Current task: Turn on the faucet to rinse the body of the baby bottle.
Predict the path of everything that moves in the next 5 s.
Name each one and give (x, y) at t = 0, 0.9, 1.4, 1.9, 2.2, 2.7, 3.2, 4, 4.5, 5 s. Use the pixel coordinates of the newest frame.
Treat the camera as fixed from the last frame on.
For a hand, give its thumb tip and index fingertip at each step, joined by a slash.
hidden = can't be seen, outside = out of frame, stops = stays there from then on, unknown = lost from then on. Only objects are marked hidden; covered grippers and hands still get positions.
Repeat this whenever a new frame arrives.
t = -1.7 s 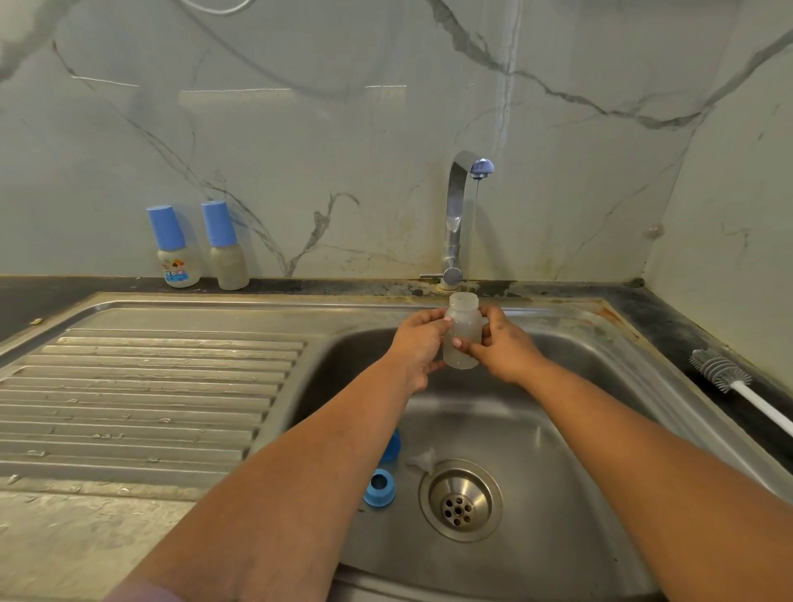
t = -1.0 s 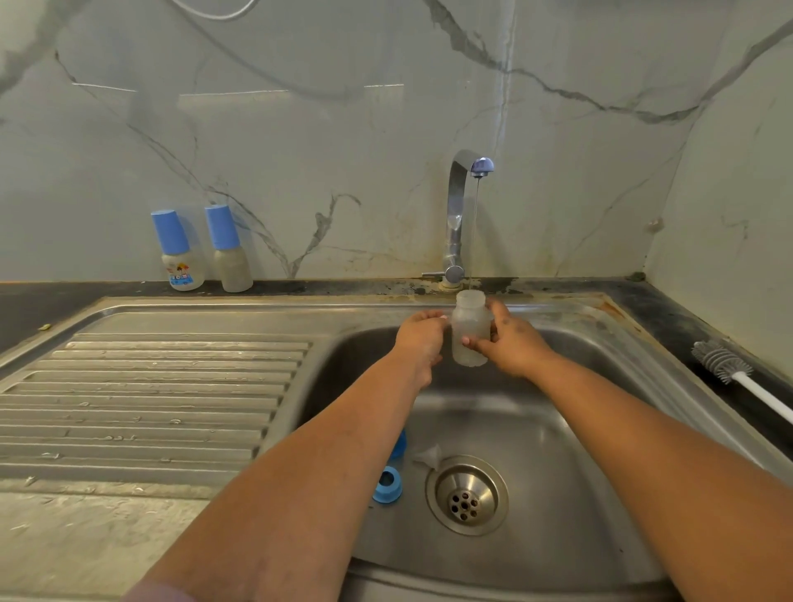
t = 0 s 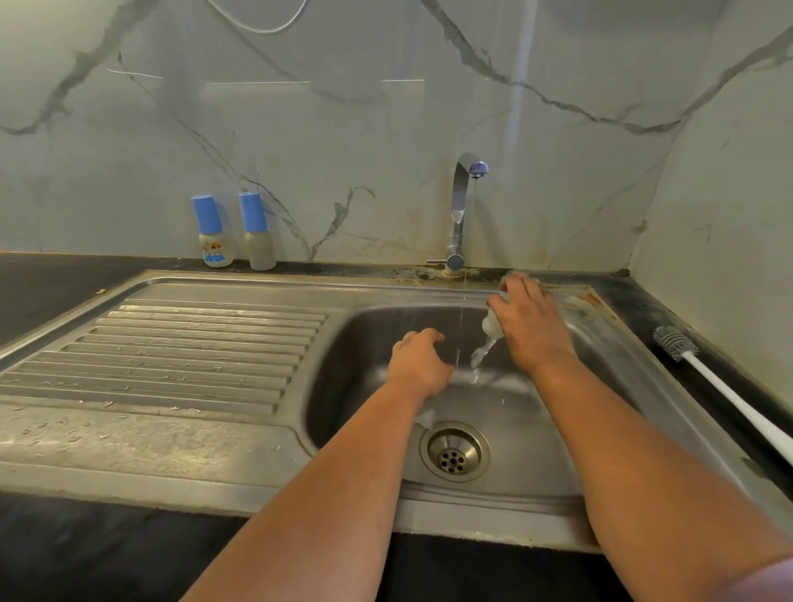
translucent baby bottle body: (494, 321) (464, 314) (468, 313) (475, 303) (489, 302) (463, 311) (463, 302) (465, 309) (481, 330) (483, 345)
left hand: (448, 363)/(437, 331) (465, 362)/(436, 324) (467, 361)/(437, 329) (460, 291)/(450, 283) (474, 278)/(476, 285) (443, 301)/(444, 285) (445, 344)/(430, 303) (443, 348)/(428, 320) (430, 343)/(418, 323) (435, 345)/(418, 323)
right hand: (520, 337)/(503, 309) (456, 319)/(475, 302) (459, 317)/(479, 301) (469, 309)/(486, 284) (484, 318)/(488, 282) (458, 320)/(474, 289) (456, 312)/(478, 288) (460, 318)/(484, 290) (475, 339)/(504, 290) (471, 339)/(490, 318)

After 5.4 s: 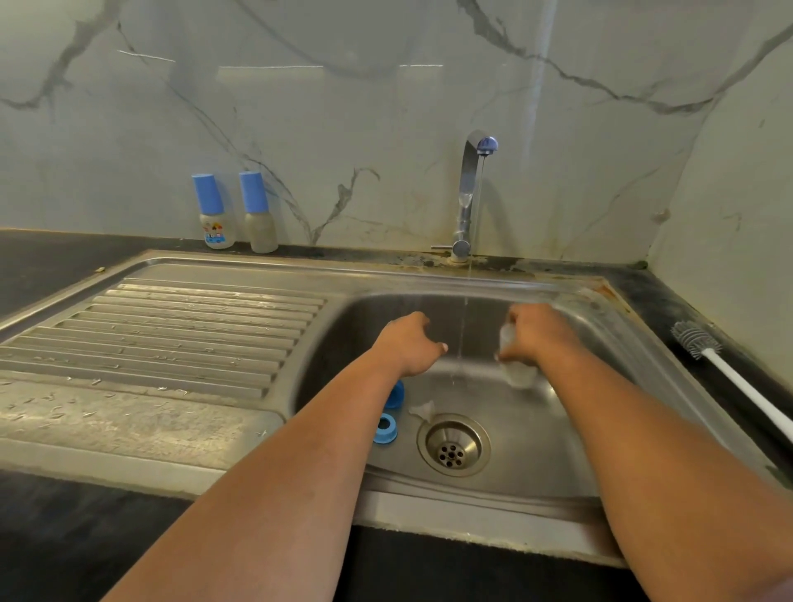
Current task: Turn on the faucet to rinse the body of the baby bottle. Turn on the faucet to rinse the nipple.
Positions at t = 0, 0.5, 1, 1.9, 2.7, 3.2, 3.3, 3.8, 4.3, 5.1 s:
translucent baby bottle body: (515, 356) (467, 334) (243, 280) (15, 318) (16, 322) (16, 322) (16, 322) (16, 322) hidden hidden
clear silicone bottle nipple: (424, 411) (424, 411) (424, 411) (424, 411) (424, 411) (424, 411) (427, 400) (445, 345) (463, 289) (468, 278)
left hand: (445, 345)/(425, 315) (455, 357)/(428, 305) (260, 312)/(229, 281) outside outside (376, 341)/(370, 319) (388, 334)/(382, 312) (393, 331)/(385, 317) (461, 316)/(451, 312) (460, 282)/(466, 281)
right hand: (485, 346)/(504, 323) (445, 318)/(469, 294) (218, 289)/(252, 265) outside/(12, 274) (47, 318)/(93, 237) (410, 359)/(408, 362) (421, 390)/(412, 387) (425, 422)/(426, 418) (465, 287)/(466, 277) (477, 272)/(478, 265)

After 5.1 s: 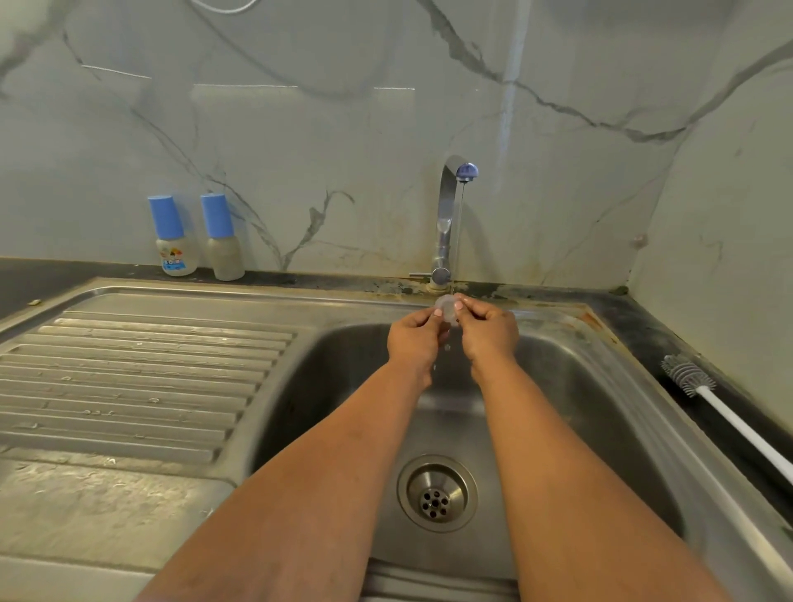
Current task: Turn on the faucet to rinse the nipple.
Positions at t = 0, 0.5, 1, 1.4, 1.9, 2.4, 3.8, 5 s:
clear silicone bottle nipple: (449, 309) (448, 306) (447, 312) (442, 312) (444, 310) (430, 313) (440, 313) (450, 314)
left hand: (440, 314)/(446, 312) (441, 311)/(442, 307) (448, 317)/(451, 310) (440, 320)/(443, 313) (437, 317)/(440, 310) (427, 330)/(435, 315) (437, 317)/(440, 313) (449, 319)/(453, 305)
right hand: (458, 304)/(458, 295) (456, 303)/(460, 298) (453, 291)/(455, 306) (442, 300)/(446, 314) (456, 295)/(446, 313) (431, 319)/(433, 306) (438, 300)/(442, 300) (448, 294)/(454, 295)

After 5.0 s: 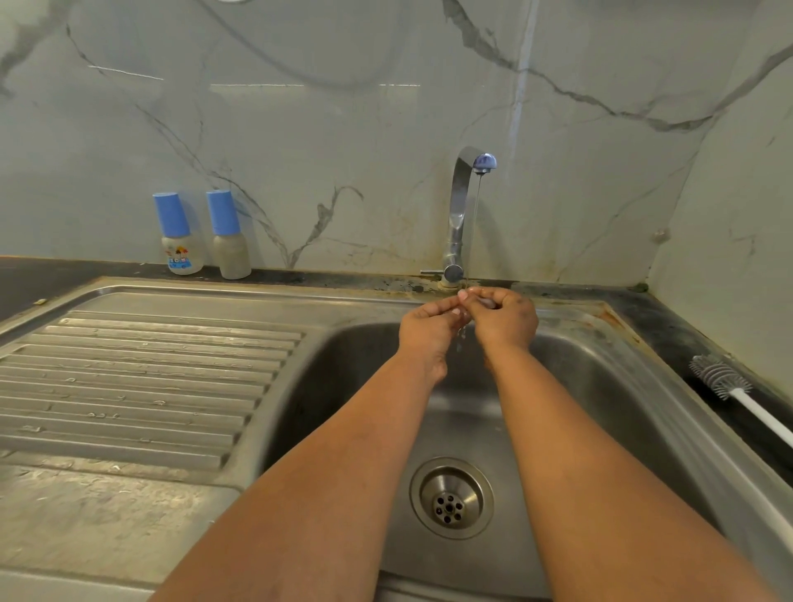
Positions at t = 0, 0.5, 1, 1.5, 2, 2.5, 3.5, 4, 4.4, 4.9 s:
clear silicone bottle nipple: (466, 312) (470, 311) (455, 304) (450, 306) (465, 311) (463, 308) (462, 308) (468, 313) (466, 337) (472, 390)
left hand: (464, 317)/(468, 302) (474, 322)/(475, 307) (457, 307)/(458, 303) (442, 308)/(446, 302) (457, 312)/(450, 296) (457, 321)/(463, 310) (429, 344)/(434, 316) (400, 375)/(406, 356) (406, 393)/(402, 376) (437, 442)/(434, 408)
right hand: (462, 291)/(469, 292) (476, 293)/(472, 296) (458, 300)/(461, 295) (457, 286)/(461, 306) (457, 321)/(465, 310) (455, 321)/(465, 308) (463, 322)/(469, 305) (473, 319)/(479, 311) (476, 339)/(482, 328) (480, 367)/(480, 373)

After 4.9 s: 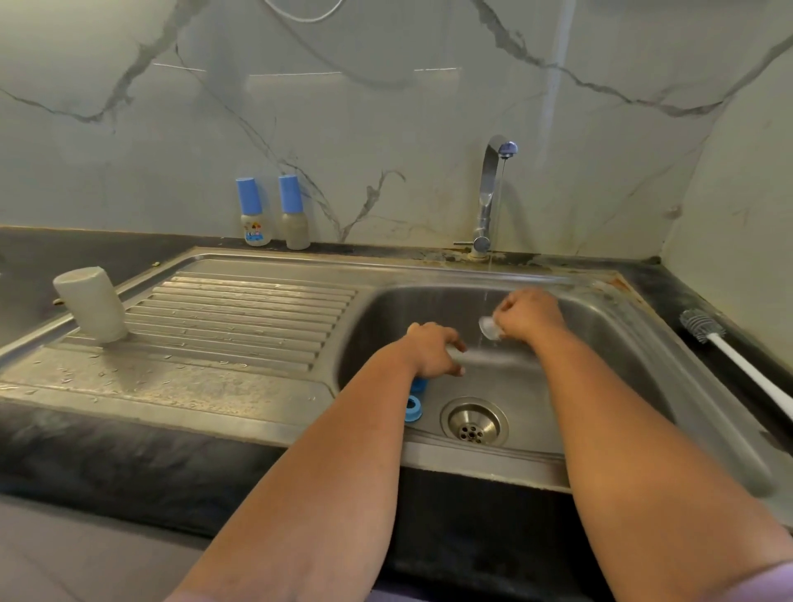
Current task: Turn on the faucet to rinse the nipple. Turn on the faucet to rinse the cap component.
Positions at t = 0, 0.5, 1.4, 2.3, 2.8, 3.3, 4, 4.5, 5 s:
clear silicone bottle nipple: (491, 328) (474, 342) (195, 321) (150, 331) (152, 334) stops
light blue bottle screw ring: (411, 408) (411, 408) (411, 408) (411, 408) (411, 408) hidden hidden (482, 295) (491, 277)
left hand: (463, 369)/(461, 347) (435, 349)/(422, 332) (53, 338)/(69, 342) (49, 323)/(48, 327) (227, 323)/(225, 316) (422, 299)/(418, 271) (390, 298)/(389, 292) (435, 308)/(428, 306) (483, 285)/(473, 273)
right hand: (499, 316)/(499, 321) (489, 332)/(488, 335) (170, 339)/(186, 315) (136, 339)/(155, 321) (283, 304)/(292, 296) (439, 402)/(430, 381) unknown

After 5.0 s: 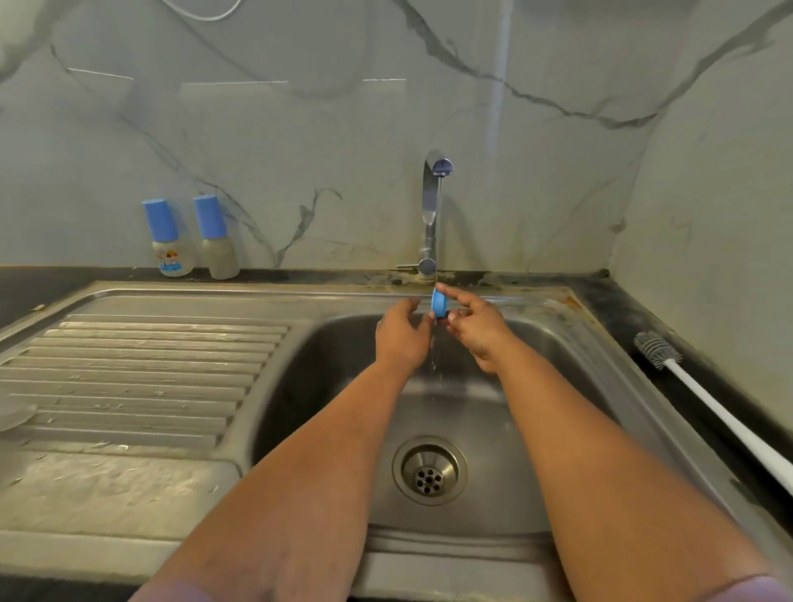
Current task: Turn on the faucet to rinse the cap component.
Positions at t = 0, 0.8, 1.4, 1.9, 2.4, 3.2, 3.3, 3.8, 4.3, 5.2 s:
light blue bottle screw ring: (439, 303) (435, 292) (430, 284) (419, 285) (431, 286) (434, 280) (428, 282) (425, 281) (424, 281) (423, 292)
left hand: (429, 314)/(419, 299) (431, 292)/(433, 290) (423, 289)/(427, 288) (419, 291)/(425, 287) (428, 290)/(433, 289) (428, 278)/(436, 285) (436, 281)/(437, 284) (421, 282)/(435, 282) (416, 282)/(429, 283) (406, 283)/(425, 291)
right hand: (452, 320)/(434, 289) (457, 307)/(437, 278) (451, 301)/(437, 279) (454, 309)/(431, 279) (452, 302)/(442, 272) (442, 288)/(449, 269) (438, 298)/(439, 274) (451, 312)/(428, 284) (467, 318)/(432, 286) (462, 314)/(432, 291)

